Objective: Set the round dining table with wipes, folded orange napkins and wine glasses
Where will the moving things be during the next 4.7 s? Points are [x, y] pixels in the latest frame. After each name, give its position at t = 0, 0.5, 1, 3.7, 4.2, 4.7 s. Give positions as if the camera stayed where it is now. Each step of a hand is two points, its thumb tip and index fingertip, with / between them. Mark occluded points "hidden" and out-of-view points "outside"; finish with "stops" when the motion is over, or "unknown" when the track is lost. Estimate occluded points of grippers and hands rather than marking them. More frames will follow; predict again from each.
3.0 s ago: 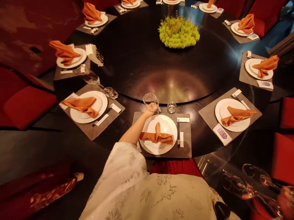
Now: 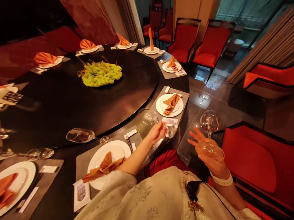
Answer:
clear wine glass: [152, 123] [145, 92] [142, 97] [146, 87] stops
bunch of clear wine glasses: [210, 134] [219, 84] [223, 64] hidden hidden hidden
left hand: [162, 120]/[165, 124] [152, 95]/[153, 99] [151, 97]/[153, 100] [211, 65]/[211, 67] [209, 95]/[205, 99] [213, 159]/[210, 162]

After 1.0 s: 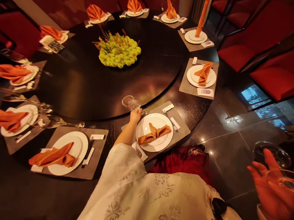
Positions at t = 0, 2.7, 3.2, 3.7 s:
left hand: [142, 109]/[142, 113] [261, 117]/[258, 120] [203, 173]/[197, 169] outside

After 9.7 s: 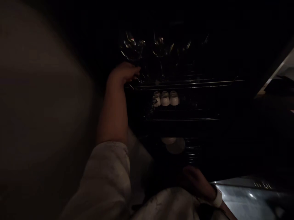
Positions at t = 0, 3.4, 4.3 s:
clear stemmed glassware: hidden [205, 199] [209, 204]
left hand: [141, 68]/[140, 72] [178, 111]/[179, 100] [167, 62]/[164, 57]
right hand: [183, 173]/[180, 173] [191, 200]/[199, 186] [201, 206]/[206, 188]

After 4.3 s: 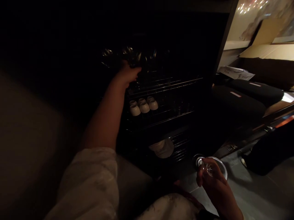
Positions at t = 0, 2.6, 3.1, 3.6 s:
clear stemmed glassware: [210, 169] [188, 190] [185, 184] [178, 179]
right hand: [206, 174]/[205, 161] [195, 197]/[191, 174] [190, 190]/[187, 171] [186, 195]/[182, 171]

